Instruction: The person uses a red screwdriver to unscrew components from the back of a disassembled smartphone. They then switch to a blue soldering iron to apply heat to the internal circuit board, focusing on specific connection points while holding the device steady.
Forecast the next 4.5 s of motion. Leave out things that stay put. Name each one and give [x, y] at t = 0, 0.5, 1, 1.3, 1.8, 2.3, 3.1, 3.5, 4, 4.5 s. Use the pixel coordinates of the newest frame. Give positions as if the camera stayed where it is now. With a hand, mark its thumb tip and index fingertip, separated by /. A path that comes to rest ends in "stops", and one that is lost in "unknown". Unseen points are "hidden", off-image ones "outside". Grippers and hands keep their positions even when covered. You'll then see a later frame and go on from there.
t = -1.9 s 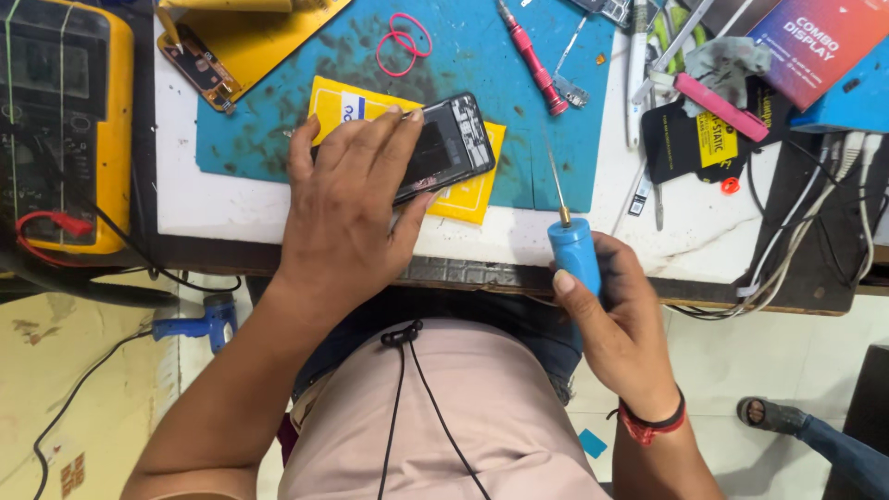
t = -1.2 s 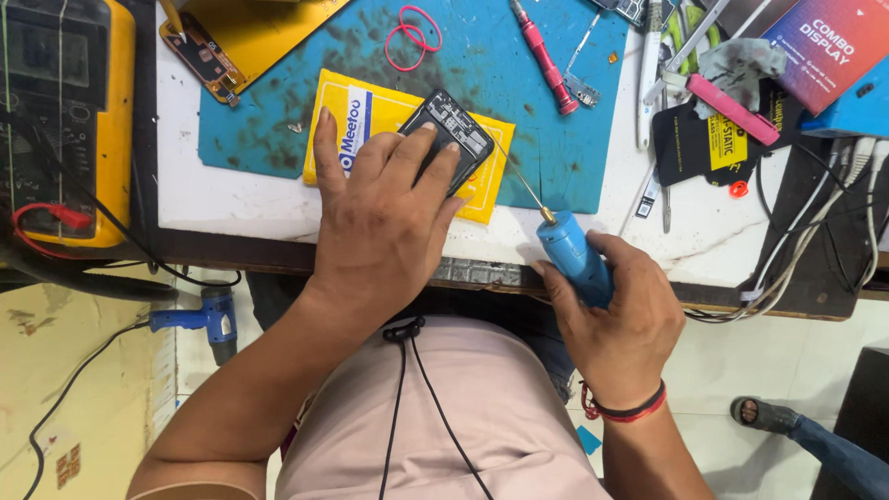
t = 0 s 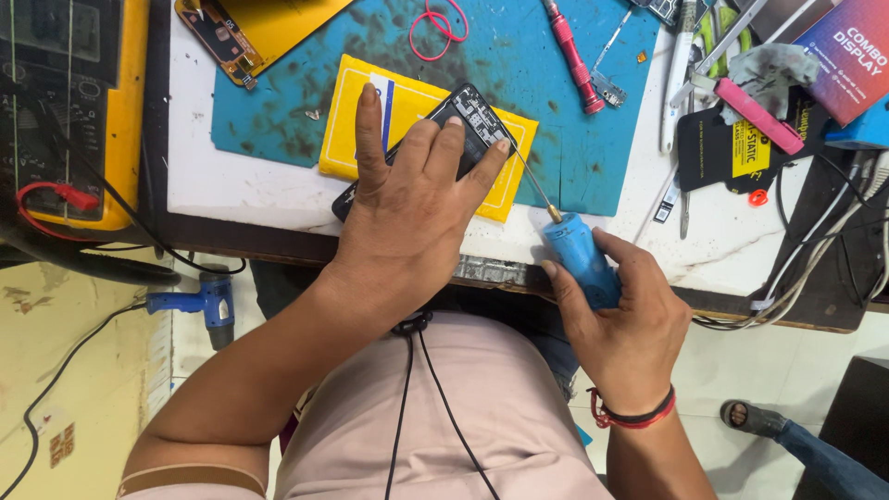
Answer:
blue soldering-iron-style tool: [582, 258] [586, 256] [583, 256] [580, 256] [578, 246] [573, 243] [569, 238] [562, 231] [559, 225] [558, 224]
right hand: [553, 263]/[601, 237] [560, 261]/[605, 236] [557, 264]/[602, 236] [556, 262]/[598, 236] [558, 252]/[595, 221] [553, 251]/[591, 216] [552, 248]/[584, 211] [544, 241]/[578, 204] [541, 238]/[576, 199] [537, 238]/[571, 198]

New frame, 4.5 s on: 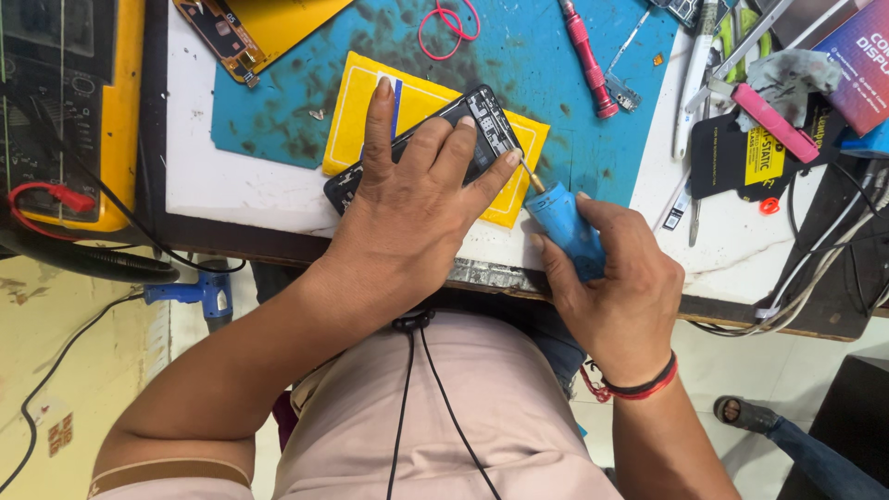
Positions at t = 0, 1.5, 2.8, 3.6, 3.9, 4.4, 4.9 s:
blue soldering-iron-style tool: [565, 228] [573, 237] [578, 269] stops
right hand: [544, 241]/[580, 202] [552, 247]/[590, 211] [552, 274]/[597, 249] stops

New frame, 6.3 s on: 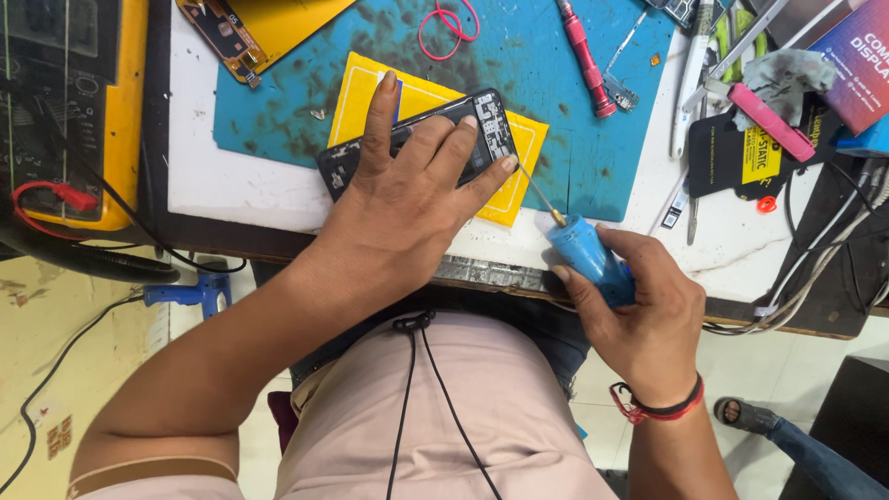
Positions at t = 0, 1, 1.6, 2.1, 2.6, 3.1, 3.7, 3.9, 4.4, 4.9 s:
black disassembled smartphone: [415, 150] [408, 139] [415, 149] [446, 174] [458, 188] [477, 175] [497, 145] stops
blue soldering-iron-style tool: [589, 258] [574, 276] [572, 284] [571, 284] [600, 270] [588, 260] [529, 246] [522, 245] [519, 247] [513, 240]
left hand: [450, 198]/[503, 154] [431, 183]/[475, 143] [460, 190]/[463, 132] [473, 189]/[457, 116] [407, 230]/[458, 134] [444, 224]/[416, 112] [465, 230]/[388, 157] [459, 229]/[417, 181] [458, 226]/[422, 179] [456, 223]/[424, 177]
right hand: [561, 268]/[599, 231] [551, 284]/[588, 255] [547, 291]/[588, 265] [564, 292]/[579, 255] [608, 273]/[598, 237] [560, 279]/[601, 240] [507, 265]/[541, 223] [504, 269]/[534, 227] [500, 268]/[530, 227] [487, 251]/[522, 215]

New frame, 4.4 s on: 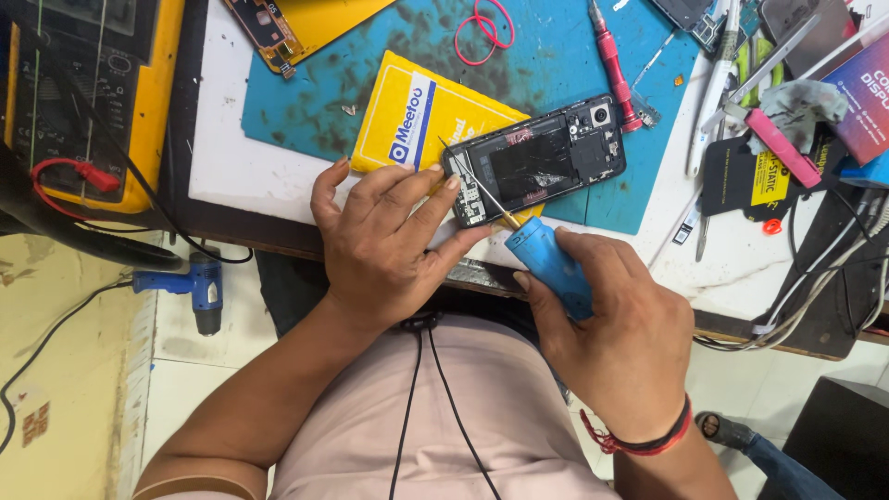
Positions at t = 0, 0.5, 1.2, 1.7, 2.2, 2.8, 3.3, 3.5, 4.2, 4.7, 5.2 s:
blue soldering-iron-style tool: [547, 261] [540, 253] [533, 247] [558, 264] [557, 266] [550, 266] [552, 268] [551, 271] [540, 281] stops
right hand: [526, 280]/[561, 242] [513, 263]/[551, 228] [511, 262]/[541, 227] [530, 273]/[572, 241] [528, 278]/[569, 244] [525, 280]/[567, 245] [524, 281]/[566, 246] [524, 282]/[564, 247] [518, 292]/[559, 256] stops

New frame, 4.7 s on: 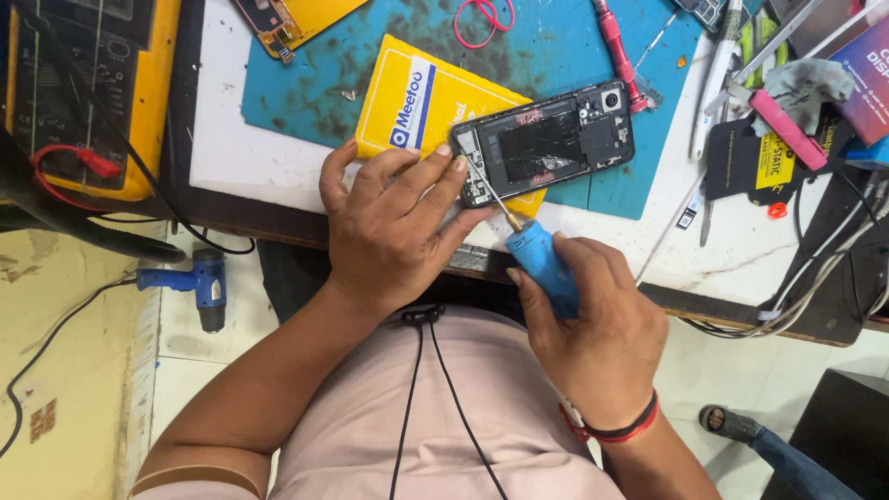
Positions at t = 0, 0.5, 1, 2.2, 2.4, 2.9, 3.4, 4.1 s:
blue soldering-iron-style tool: [543, 264] [541, 267] [539, 272] [565, 243] [561, 243] [547, 258] [549, 292] [567, 329]
left hand: [484, 212]/[458, 163] [482, 213]/[459, 162] [482, 214]/[459, 163] [481, 214]/[458, 167] [482, 215]/[459, 166] [479, 214]/[458, 165] [486, 220]/[439, 147] [486, 218]/[441, 150]
right hand: [519, 276]/[561, 239] [518, 281]/[560, 245] [516, 283]/[558, 247] [545, 259]/[580, 220] [542, 259]/[578, 220] [529, 274]/[563, 235] [528, 307]/[565, 269] [546, 343]/[584, 304]

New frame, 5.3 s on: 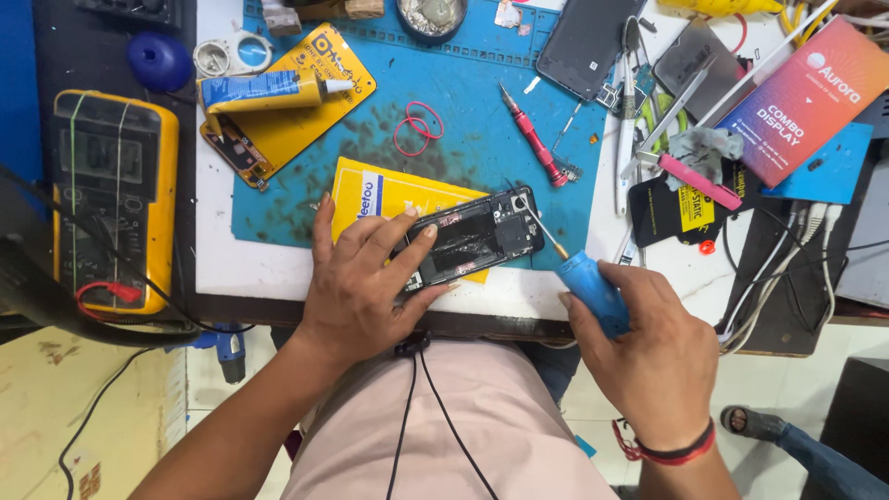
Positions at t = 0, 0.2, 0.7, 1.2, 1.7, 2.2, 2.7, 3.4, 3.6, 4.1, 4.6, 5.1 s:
black disassembled smartphone: [465, 240] [467, 238] [466, 238] [463, 240] [436, 235] [433, 236] [432, 238] [430, 251] stops
blue soldering-iron-style tool: [592, 289] [595, 290] [575, 293] [609, 285] [555, 295] [555, 296] [568, 295] [496, 304] [497, 303] [493, 296] [484, 302] [473, 307]
pink rectangular stick: [699, 182] [699, 182] [699, 182] [699, 182] [699, 182] [699, 182] [699, 182] [697, 197] [739, 191] [676, 158] [695, 170] [582, 237]
left hand: [443, 289]/[431, 232] [446, 286]/[432, 230] [445, 288]/[433, 230] [446, 289]/[427, 232] [474, 284]/[473, 230] [480, 256]/[497, 204] [477, 258]/[499, 205] [528, 309]/[525, 270] [522, 306]/[516, 242] [524, 302]/[511, 253] [509, 310]/[497, 266] [494, 317]/[486, 273]
right hand: [571, 299]/[605, 270] [571, 303]/[606, 273] [556, 309]/[584, 275] [578, 293]/[628, 266] [535, 299]/[569, 276] [534, 300]/[569, 277] [548, 299]/[584, 279] [690, 208]/[706, 192] [727, 197]/[733, 190] [657, 220]/[640, 209] [669, 213]/[653, 186] [644, 230]/[625, 223]

